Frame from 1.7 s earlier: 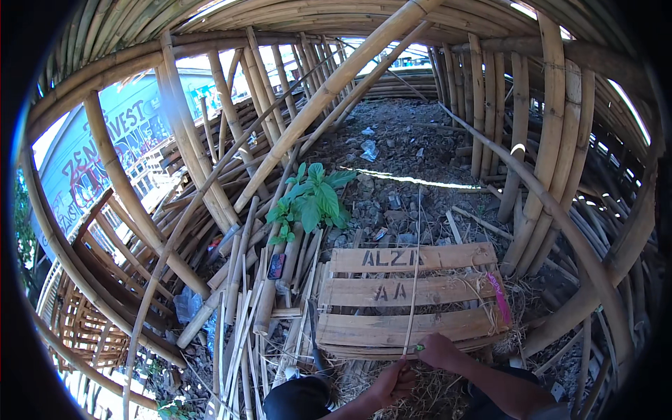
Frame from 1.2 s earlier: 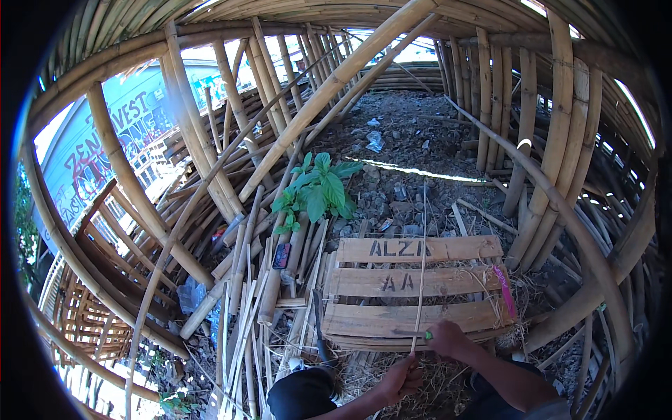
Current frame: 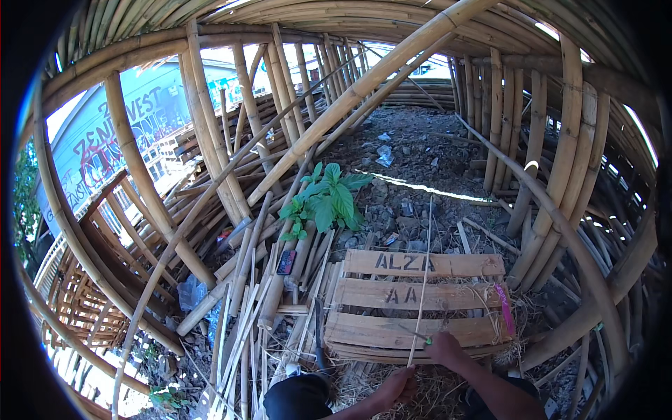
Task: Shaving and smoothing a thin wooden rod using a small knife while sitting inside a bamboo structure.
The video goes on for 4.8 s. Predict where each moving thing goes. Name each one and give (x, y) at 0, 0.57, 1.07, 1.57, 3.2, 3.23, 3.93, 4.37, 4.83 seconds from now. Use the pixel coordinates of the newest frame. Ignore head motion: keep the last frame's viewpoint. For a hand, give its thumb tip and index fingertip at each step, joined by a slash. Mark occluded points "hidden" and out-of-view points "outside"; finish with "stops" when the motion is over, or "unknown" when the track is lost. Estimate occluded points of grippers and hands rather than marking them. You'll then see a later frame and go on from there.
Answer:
thin wooden rod: (425, 283) (425, 290) (425, 287) (426, 294) (419, 293) stops
small knife with green handle: (424, 338) (429, 331) (406, 343) (425, 329) (423, 332) (423, 331) (415, 345) (411, 351) (416, 340)
left hand: (414, 366)/(408, 378) (417, 371)/(409, 384) (408, 362)/(403, 372) (412, 368)/(405, 378) (410, 365)/(402, 376) (409, 365)/(402, 376) (408, 355)/(409, 363) (404, 352)/(407, 364) (407, 367)/(405, 378)
right hand: (426, 347)/(434, 346) (432, 340)/(440, 338) (413, 348)/(421, 343) (427, 340)/(435, 338) (424, 343)/(432, 342) (427, 339)/(436, 338) (423, 352)/(429, 349) (420, 358)/(426, 355) (424, 347)/(429, 346)

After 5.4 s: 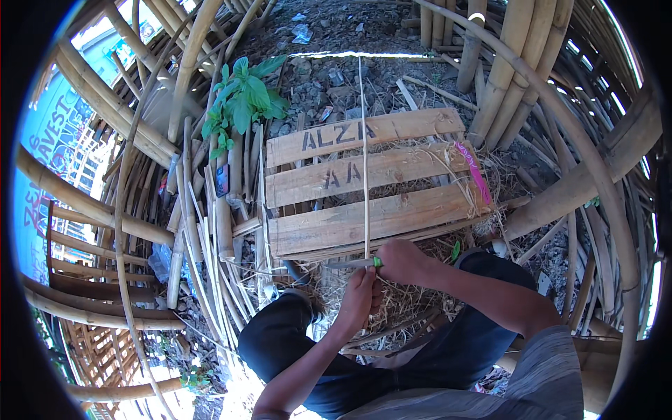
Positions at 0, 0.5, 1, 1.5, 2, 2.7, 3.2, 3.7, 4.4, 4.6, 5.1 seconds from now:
thin wooden rod: (365, 178) (372, 185) (373, 188) (368, 184) (389, 193) (376, 197) (380, 206) (367, 206) (374, 199) (377, 202) (366, 204)
small knife with green handle: (365, 262) (393, 193) (371, 239) (362, 258) (382, 234) (374, 237) (400, 198) (374, 234) (373, 260) (382, 227) (373, 259)
left hand: (374, 268)/(372, 280) (380, 268)/(377, 284) (368, 263)/(369, 270) (368, 270)/(367, 275) (376, 268)/(385, 281) (369, 264)/(371, 284) (372, 276)/(372, 300) (363, 273)/(367, 296) (368, 267)/(366, 288) (369, 271)/(369, 295) (367, 273)/(372, 296)
right hand: (380, 269)/(387, 262) (402, 205)/(409, 207) (383, 249)/(391, 243) (375, 265)/(386, 262) (396, 241)/(404, 240) (389, 241)/(398, 240) (405, 214)/(415, 216) (391, 237)/(396, 234) (386, 268)/(393, 263) (392, 235)/(402, 235) (386, 264)/(394, 261)

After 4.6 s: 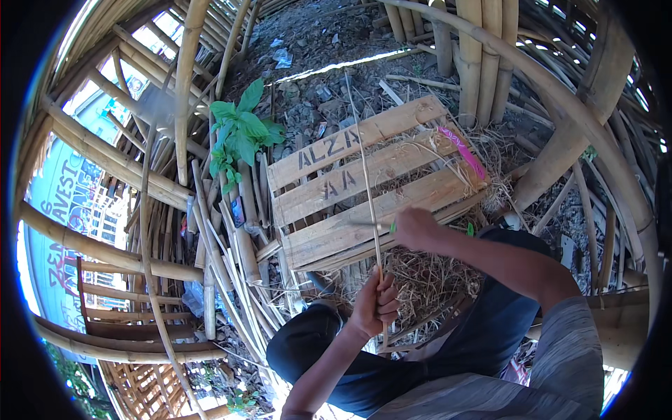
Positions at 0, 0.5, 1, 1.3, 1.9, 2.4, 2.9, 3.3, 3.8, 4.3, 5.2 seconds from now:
thin wooden rod: (371, 203) (362, 207) (362, 208) (359, 208) (361, 207) (361, 206) (357, 207) (355, 211) (373, 210) (362, 208) (357, 215)
small knife with green handle: (385, 226) (382, 257) (381, 264) (381, 266) (378, 260) (377, 238) (371, 253) (373, 251) (388, 217) (376, 227) (376, 237)
right hand: (396, 231)/(406, 229) (394, 260)/(403, 255) (394, 265)/(403, 263) (394, 264)/(401, 262) (389, 263)/(399, 260) (389, 244)/(397, 242) (385, 248)/(391, 243) (387, 249)/(392, 247) (397, 222)/(407, 219) (388, 225)/(395, 222) (391, 240)/(399, 235)

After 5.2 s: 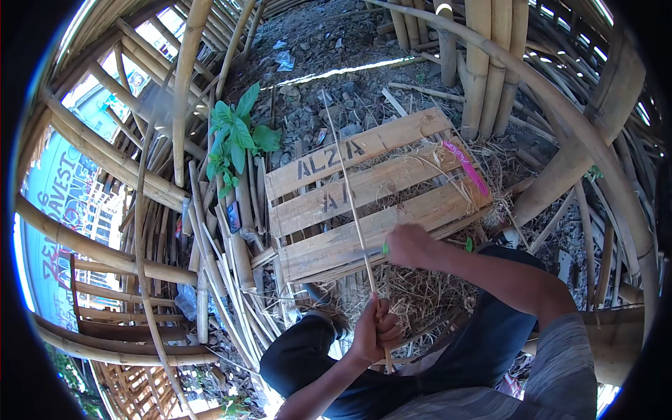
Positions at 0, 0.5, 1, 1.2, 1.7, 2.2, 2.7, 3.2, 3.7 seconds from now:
thin wooden rod: (359, 229) (373, 232) (384, 226) (378, 226) (382, 233) (386, 232) (387, 226) (397, 224) (397, 229)
small knife with green handle: (377, 250) (385, 279) (387, 255) (381, 240) (389, 240) (406, 225) (398, 222) (408, 218) (405, 215)
left hand: (371, 294)/(380, 317) (383, 307)/(389, 331) (389, 304)/(394, 327) (385, 290)/(392, 312) (389, 292)/(393, 316) (390, 295)/(394, 320) (387, 298)/(380, 301) (377, 296)/(376, 292) (287, 342)/(277, 341)
right hand: (392, 253)/(400, 248) (398, 264)/(405, 259) (402, 252)/(407, 245) (396, 241)/(401, 236) (403, 243)/(409, 238) (411, 243)/(417, 246) (390, 238)/(392, 245) (398, 230)/(401, 238) (395, 227)/(400, 235)

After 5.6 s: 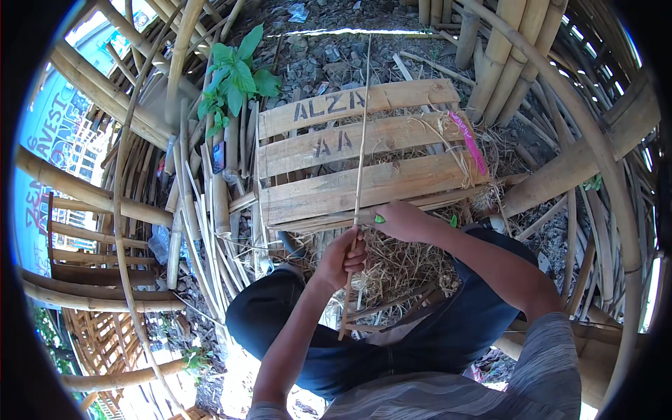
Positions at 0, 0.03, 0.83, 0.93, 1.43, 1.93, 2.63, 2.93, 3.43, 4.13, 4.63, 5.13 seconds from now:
thin wooden rod: (359, 187) (359, 187) (347, 202) (347, 203) (347, 205) (355, 206) (356, 200) (359, 197) (362, 199) (359, 205) (358, 212) (358, 213)
small knife with green handle: (374, 218) (374, 222) (366, 211) (368, 209) (386, 198) (460, 232) (451, 238) (462, 239) (459, 244) (417, 181) (373, 189) (373, 199)
left hand: (355, 228)/(359, 242) (353, 230)/(357, 244) (343, 228)/(355, 238) (342, 228)/(352, 237) (347, 229)/(352, 244) (359, 226)/(362, 242) (365, 231)/(367, 244) (367, 235)/(367, 248) (372, 235)/(372, 248) (363, 228)/(368, 247) stops
right hand: (371, 223)/(377, 223) (373, 226)/(379, 223) (372, 223)/(382, 216) (372, 220)/(382, 214) (385, 212)/(404, 220) (469, 249)/(478, 256) (462, 252)/(465, 258) (465, 246)/(466, 247) (476, 232)/(477, 231) (419, 200)/(436, 203) (384, 201)/(387, 189) (377, 209)/(392, 207)

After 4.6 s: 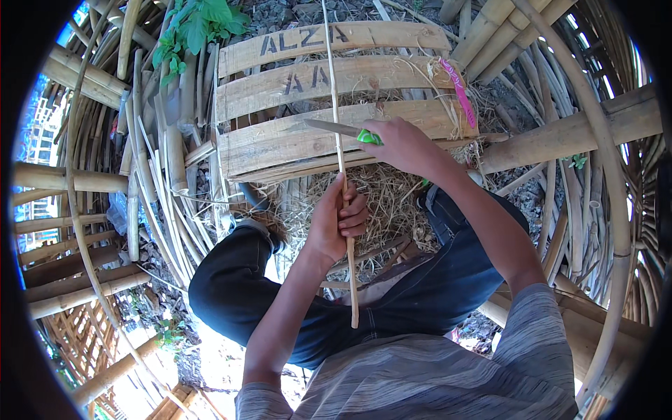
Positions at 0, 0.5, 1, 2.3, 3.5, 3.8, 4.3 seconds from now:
thin wooden rod: (340, 157) (340, 159) (339, 147) (339, 149) (331, 152) (331, 148) (342, 143)
small knife with green handle: (355, 132) (353, 144) (350, 150) (348, 154) (364, 134) (341, 178) (355, 145)
left hand: (340, 175)/(346, 199) (341, 177)/(348, 201) (340, 178)/(357, 194) (341, 188)/(349, 211) (336, 185)/(347, 206) (338, 186)/(344, 207) (348, 193)/(356, 209)
right hand: (367, 146)/(370, 133) (358, 155)/(375, 153) (360, 156)/(376, 156) (361, 158)/(369, 156) (365, 145)/(380, 146) (351, 180)/(366, 179) (368, 148)/(378, 148)

